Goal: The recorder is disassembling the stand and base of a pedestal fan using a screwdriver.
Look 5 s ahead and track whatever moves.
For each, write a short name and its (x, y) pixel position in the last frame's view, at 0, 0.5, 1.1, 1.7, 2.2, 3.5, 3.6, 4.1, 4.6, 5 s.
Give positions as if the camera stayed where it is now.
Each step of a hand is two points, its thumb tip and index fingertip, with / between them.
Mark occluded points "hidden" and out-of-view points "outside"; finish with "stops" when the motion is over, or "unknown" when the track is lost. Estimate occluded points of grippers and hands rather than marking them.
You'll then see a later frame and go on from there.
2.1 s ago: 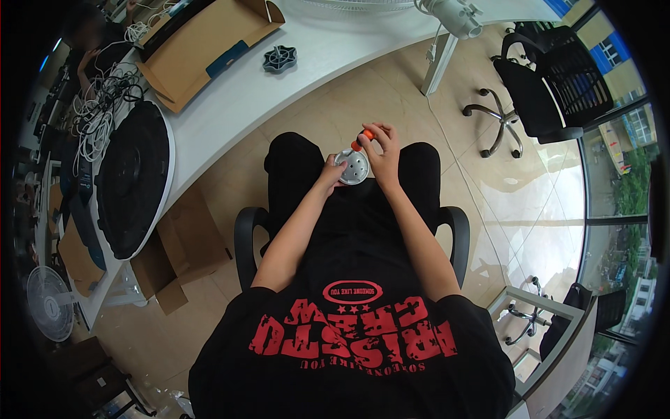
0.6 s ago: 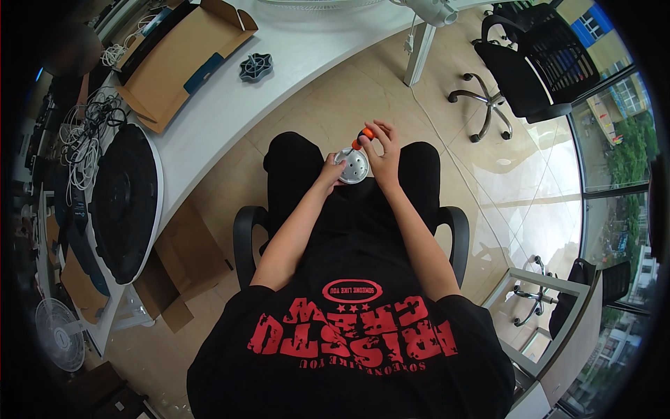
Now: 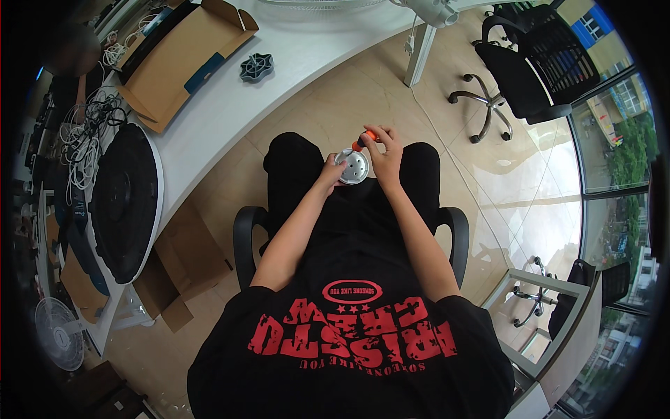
orange and dark blue screwdriver: (362, 141) (364, 141) (361, 138) (378, 145) (376, 166) (387, 170) (388, 171) (380, 165) (307, 86) (283, 60)
white fan stand column with round end: (352, 168) (353, 167) (352, 166) (353, 166) (348, 168) (344, 169) (344, 169) (337, 169) (326, 169) (319, 172)
left hand: (347, 160)/(343, 156) (347, 160)/(343, 156) (347, 159)/(343, 155) (348, 160)/(346, 157) (344, 160)/(343, 156) (342, 160)/(341, 156) (342, 161)/(340, 156) (333, 162)/(331, 157) (319, 165)/(317, 162) (312, 168)/(309, 165)
right hand: (367, 136)/(368, 125) (370, 134)/(369, 123) (366, 133)/(369, 120) (365, 134)/(371, 137) (344, 157)/(357, 153) (344, 157)/(347, 152) (343, 157)/(346, 153) (338, 156)/(338, 152) (289, 94)/(293, 85) (268, 67)/(270, 58)

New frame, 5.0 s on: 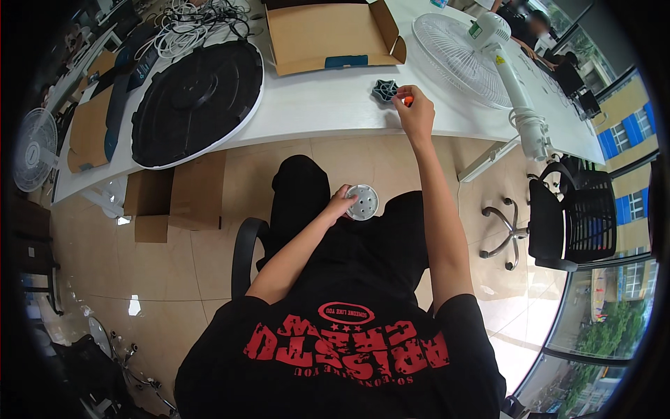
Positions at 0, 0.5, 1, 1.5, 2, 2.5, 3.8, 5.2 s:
orange and dark blue screwdriver: (408, 102) (422, 130) (396, 190) (410, 203) (421, 213) (425, 216) (414, 206) (416, 208)
white fan stand column with round end: (361, 202) (360, 201) (372, 202) (388, 211) (398, 218) (401, 220) (395, 217) (395, 214)
left hand: (358, 195)/(356, 192) (358, 196)/(356, 191) (366, 202)/(368, 191) (382, 209)/(386, 199) (393, 216)/(398, 207) (396, 219)/(401, 210) (388, 214)/(395, 204) (388, 213)/(393, 203)
right hand: (394, 98)/(400, 92) (416, 104)/(417, 99) (407, 172)/(404, 177) (422, 189)/(419, 191) (433, 201)/(430, 202) (436, 204)/(434, 206) (417, 200)/(425, 190) (422, 197)/(425, 192)

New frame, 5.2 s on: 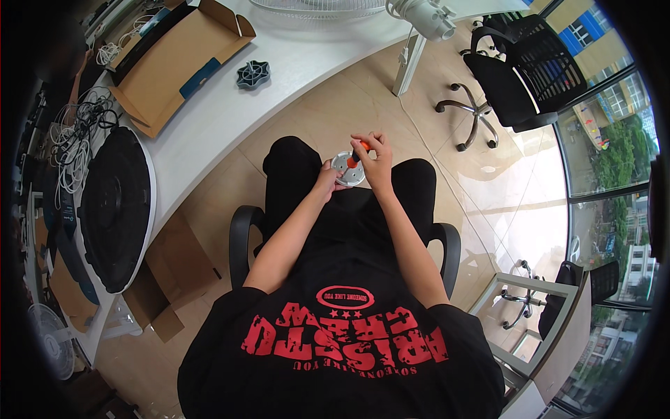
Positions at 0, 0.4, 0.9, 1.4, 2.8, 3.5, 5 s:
orange and dark blue screwdriver: (356, 157) (355, 157) (369, 148) (391, 185) (365, 181) (368, 179) (364, 163)
white fan stand column with round end: (348, 169) (349, 170) (349, 168) (348, 166) (332, 166) (329, 166) (334, 163)
left hand: (340, 173)/(340, 159) (341, 174)/(341, 160) (343, 171)/(342, 159) (340, 165)/(342, 159) (317, 159)/(325, 160) stops
right hand: (355, 144)/(356, 137) (354, 144)/(356, 134) (378, 134)/(373, 126) (346, 170)/(355, 166) (325, 176)/(330, 172) (326, 175)/(333, 173) (330, 182)/(327, 175)

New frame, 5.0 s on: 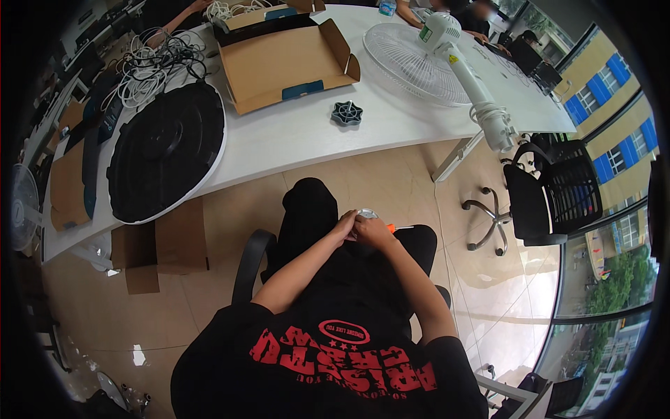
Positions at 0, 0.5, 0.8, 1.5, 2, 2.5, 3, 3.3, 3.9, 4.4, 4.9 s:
orange and dark blue screwdriver: (392, 228) (397, 235) (396, 242) (389, 224) (399, 236) (390, 230) (377, 169) (375, 178) (371, 198) (350, 230) hidden
white fan stand column with round end: (365, 218) (365, 218) (364, 219) (366, 219) (364, 221) (367, 218) (357, 223) (348, 221) (325, 216) (314, 213) (311, 202)
left hand: (355, 208)/(360, 214) (354, 205)/(363, 214) (354, 205)/(363, 215) (355, 204)/(363, 218) (353, 204)/(364, 217) (352, 204)/(361, 217) (342, 203)/(351, 212) (338, 205)/(342, 210) (324, 217)/(318, 207) (296, 230)/(282, 197) unknown
right hand: (356, 232)/(357, 225) (359, 231)/(362, 228) (358, 225)/(364, 226) (359, 235)/(358, 230) (360, 231)/(361, 226) (357, 232)/(356, 225) (359, 167)/(369, 163) (357, 120)/(365, 113) (342, 167)/(351, 172) (320, 204)/(324, 215) (320, 201)/(325, 213)

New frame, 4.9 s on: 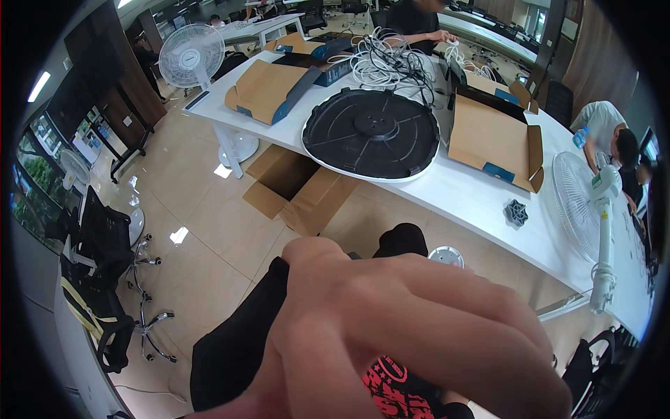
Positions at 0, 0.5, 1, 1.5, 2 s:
white fan stand column with round end: (446, 259) (448, 255) (451, 260) (453, 265) (449, 293)
left hand: outside (414, 369)/(514, 357) (412, 273)/(472, 311) (474, 192)/(512, 244) (467, 173)/(541, 278)
right hand: (454, 263)/(448, 274) (456, 266)/(452, 279) (464, 267)/(457, 276) (459, 275)/(451, 285) (456, 296)/(445, 300)

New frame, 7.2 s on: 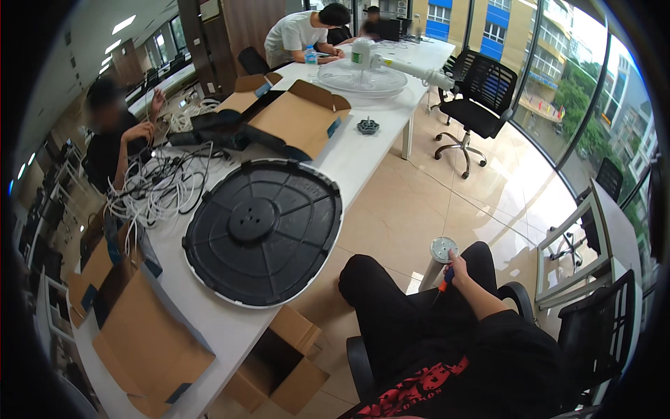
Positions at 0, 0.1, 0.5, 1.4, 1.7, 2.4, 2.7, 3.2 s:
orange and dark blue screwdriver: (447, 278) (444, 277) (438, 276) (455, 240) (459, 241) (475, 212) (482, 198) (498, 203)
white fan stand column with round end: (443, 250) (438, 250) (433, 248) (429, 224) (431, 220) (435, 223) (447, 221) (467, 225)
right hand: (451, 248)/(448, 257) (447, 248)/(444, 257) (439, 248)/(435, 255) (437, 226)/(434, 227) (437, 222)/(434, 224) (450, 206)/(446, 207) (489, 174)/(482, 192) (511, 180)/(504, 200)

